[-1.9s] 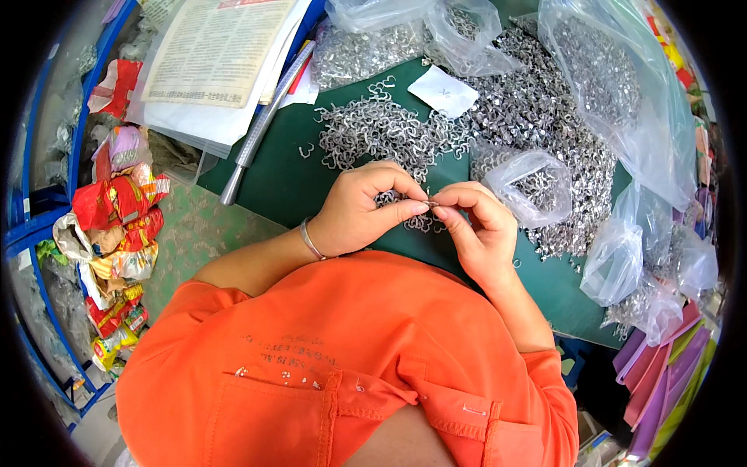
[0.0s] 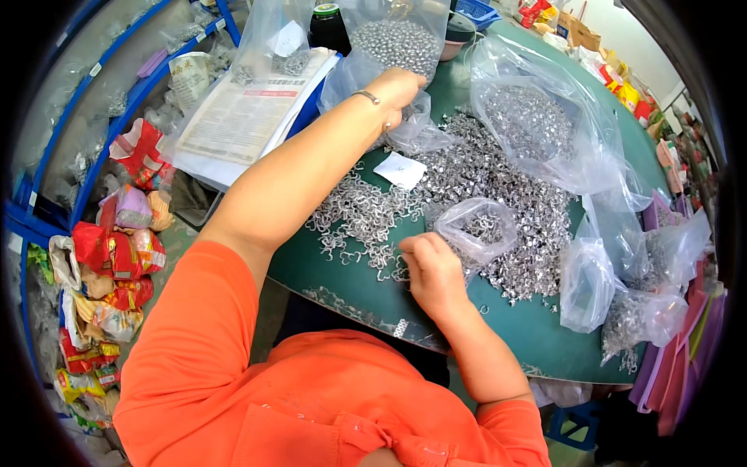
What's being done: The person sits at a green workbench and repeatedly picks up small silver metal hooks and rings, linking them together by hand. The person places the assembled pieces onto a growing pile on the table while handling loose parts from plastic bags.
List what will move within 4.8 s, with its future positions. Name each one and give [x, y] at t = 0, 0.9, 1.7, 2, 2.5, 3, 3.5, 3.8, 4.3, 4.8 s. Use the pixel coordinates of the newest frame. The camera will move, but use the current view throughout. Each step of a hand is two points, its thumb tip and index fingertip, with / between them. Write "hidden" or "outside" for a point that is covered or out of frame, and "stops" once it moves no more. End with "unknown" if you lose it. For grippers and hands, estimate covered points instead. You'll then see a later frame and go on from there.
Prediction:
handful of small metal parts: hidden [370, 257] [348, 267] [350, 273] [355, 279] [348, 275] [361, 281] [360, 281] stops
left hand: [424, 83]/[422, 82] [395, 264]/[394, 259] [375, 264]/[374, 257] [381, 271]/[380, 259] [384, 276]/[383, 271] [377, 269]/[378, 264] [389, 280]/[387, 271] stops
right hand: [410, 254]/[406, 245] [408, 263]/[423, 235] [420, 262]/[409, 248] [411, 265]/[407, 252] [405, 273]/[407, 259] [435, 271]/[429, 260] [400, 278]/[400, 269] [399, 279]/[405, 272] [455, 251]/[454, 243] [423, 280]/[425, 273]

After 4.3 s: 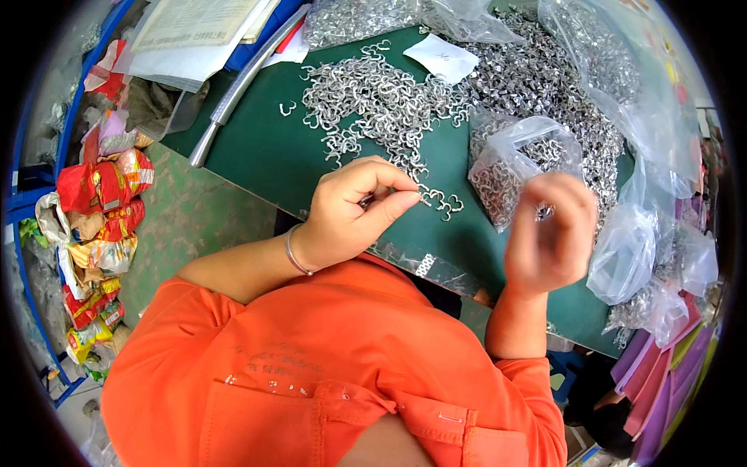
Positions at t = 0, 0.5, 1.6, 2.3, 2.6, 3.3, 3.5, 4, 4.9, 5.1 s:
handful of small metal parts: [368, 200] [369, 200] [373, 207] [386, 195] [382, 201] [374, 191] [375, 193] [379, 201] hidden hidden
left hand: [407, 199]/[407, 191] [411, 199]/[410, 191] [413, 204]/[412, 197] [412, 208]/[413, 189] [413, 207]/[412, 200] [404, 196]/[407, 187] [408, 197]/[409, 186] [415, 203]/[413, 195] [432, 362]/[436, 349] outside
right hand: [513, 184]/[521, 176] [458, 206]/[462, 199] [447, 207]/[454, 194] [439, 211]/[445, 201] [433, 210]/[447, 190] [476, 188]/[481, 180] [438, 199]/[435, 187] [437, 202]/[450, 183] [446, 206]/[450, 194] [447, 204]/[446, 184]

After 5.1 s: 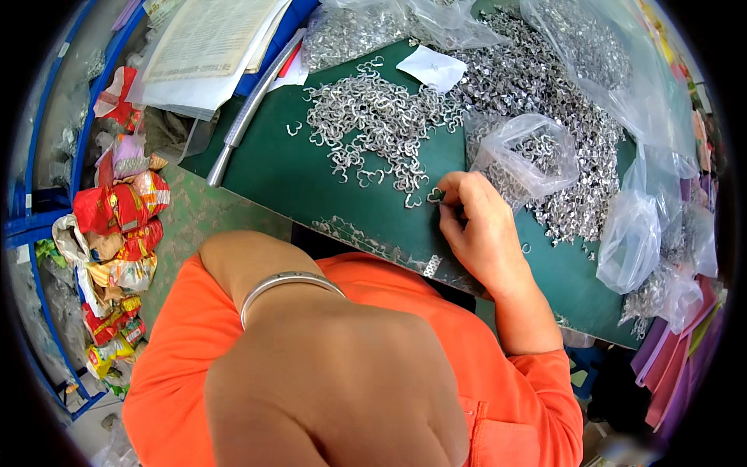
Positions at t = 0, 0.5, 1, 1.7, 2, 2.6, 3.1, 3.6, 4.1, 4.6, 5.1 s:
handful of small metal parts: hidden hidden [399, 195] hidden hidden [356, 194] [376, 206] [380, 211] [358, 199] [375, 202] [375, 204]
left hand: [409, 442]/[401, 438] [459, 425]/[433, 429] [434, 202]/[430, 195] [429, 201]/[425, 193] [432, 199]/[426, 194] [387, 187]/[388, 188] [410, 209]/[407, 195] [413, 213]/[413, 205] [391, 193]/[391, 191] [409, 204]/[406, 191] [410, 208]/[404, 198]
right hand: [449, 208]/[446, 188] [445, 205]/[454, 178] [440, 207]/[459, 177] [446, 202]/[465, 184] [445, 203]/[459, 192] [484, 188]/[483, 178] [438, 207]/[443, 191] [430, 209]/[443, 183] [556, 161]/[556, 151] [427, 209]/[425, 197] [426, 210]/[438, 191]

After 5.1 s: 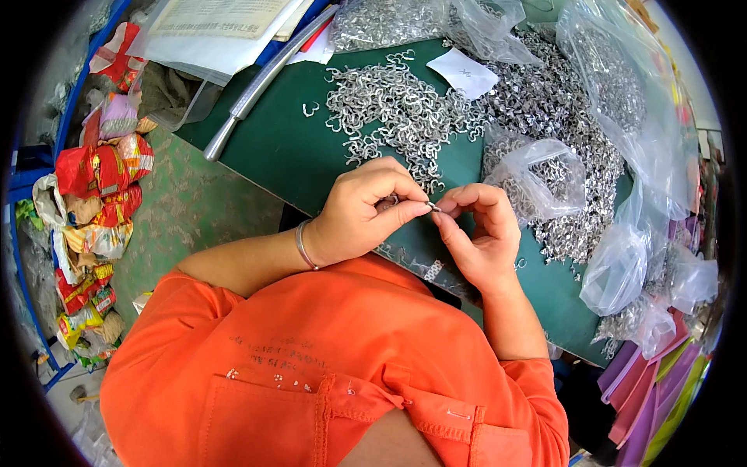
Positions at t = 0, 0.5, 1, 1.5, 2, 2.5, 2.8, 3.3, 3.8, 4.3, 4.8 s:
left hand: [421, 210]/[418, 200] [408, 195]/[408, 186] [410, 196]/[410, 189] [421, 208]/[423, 196] [421, 209]/[420, 204] [419, 204]/[421, 198] [411, 197]/[417, 190] [417, 209]/[424, 194] [419, 212]/[423, 205] [410, 196]/[412, 187] [420, 208]/[426, 192]
right hand: [435, 215]/[452, 198] [566, 193]/[572, 179] [447, 201]/[444, 186] [447, 205]/[450, 180] [445, 205]/[461, 175] [528, 194]/[541, 186] [497, 198]/[499, 188] [441, 210]/[443, 203] [446, 215]/[450, 207] [455, 200]/[447, 183] [443, 204]/[453, 189]

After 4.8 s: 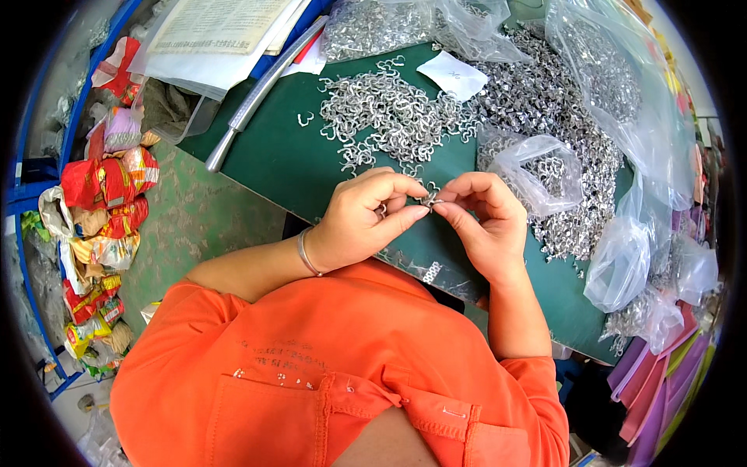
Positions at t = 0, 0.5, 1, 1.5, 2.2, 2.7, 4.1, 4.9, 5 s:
handful of small metal parts: [382, 209] [384, 209] [383, 210] [380, 206] [379, 209] [378, 216] [385, 209] [375, 207] [365, 202]
left hand: [415, 211]/[419, 195] [416, 208]/[418, 200] [416, 211]/[420, 198] [414, 205]/[415, 198] [414, 210]/[417, 201] [412, 213]/[418, 202] [419, 208]/[418, 202] [409, 203]/[409, 197] [402, 195]/[403, 189]
right hand: [438, 205]/[446, 190] [446, 204]/[446, 189] [448, 197]/[446, 190] [432, 207]/[434, 194] [435, 209]/[438, 186] [439, 218]/[441, 206] [442, 210]/[441, 209] [499, 195]/[507, 187] [555, 181]/[565, 168]

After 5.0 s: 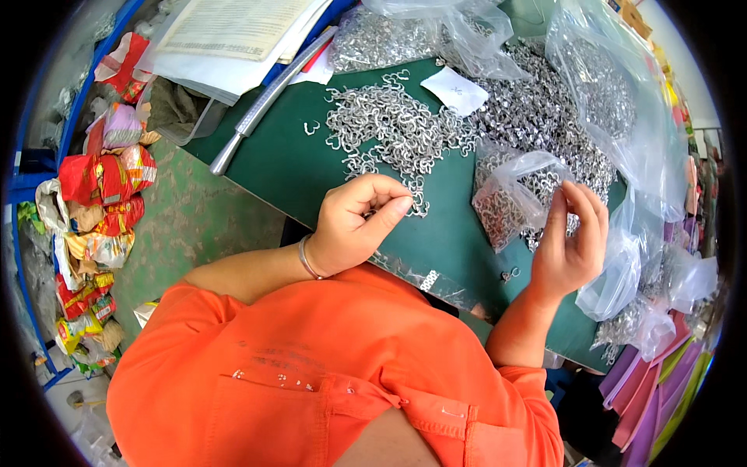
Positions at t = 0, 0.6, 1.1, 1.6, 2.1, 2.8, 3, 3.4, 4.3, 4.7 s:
handful of small metal parts: [368, 211] [368, 210] [370, 211] [372, 212] [373, 213] [377, 213] [379, 212] [383, 216] [375, 213] [375, 214]
small silver hook: hidden [426, 197] [429, 213] [429, 211] hidden hidden hidden hidden hidden hidden
left hand: [403, 206]/[405, 200] [400, 200]/[403, 192] [421, 216]/[418, 211] [415, 214]/[417, 207] [407, 212]/[407, 205] [410, 209]/[410, 201] [412, 209]/[410, 200] [415, 215]/[417, 207] [405, 208]/[407, 200] [411, 206]/[410, 202]
right hand: [550, 196]/[559, 184] [438, 201]/[433, 190] [435, 216]/[438, 204] [436, 215]/[448, 195] [535, 202]/[541, 193] [436, 208]/[434, 195] [433, 210]/[432, 200] [432, 215]/[440, 193] [436, 241]/[430, 230] [426, 238]/[424, 228]

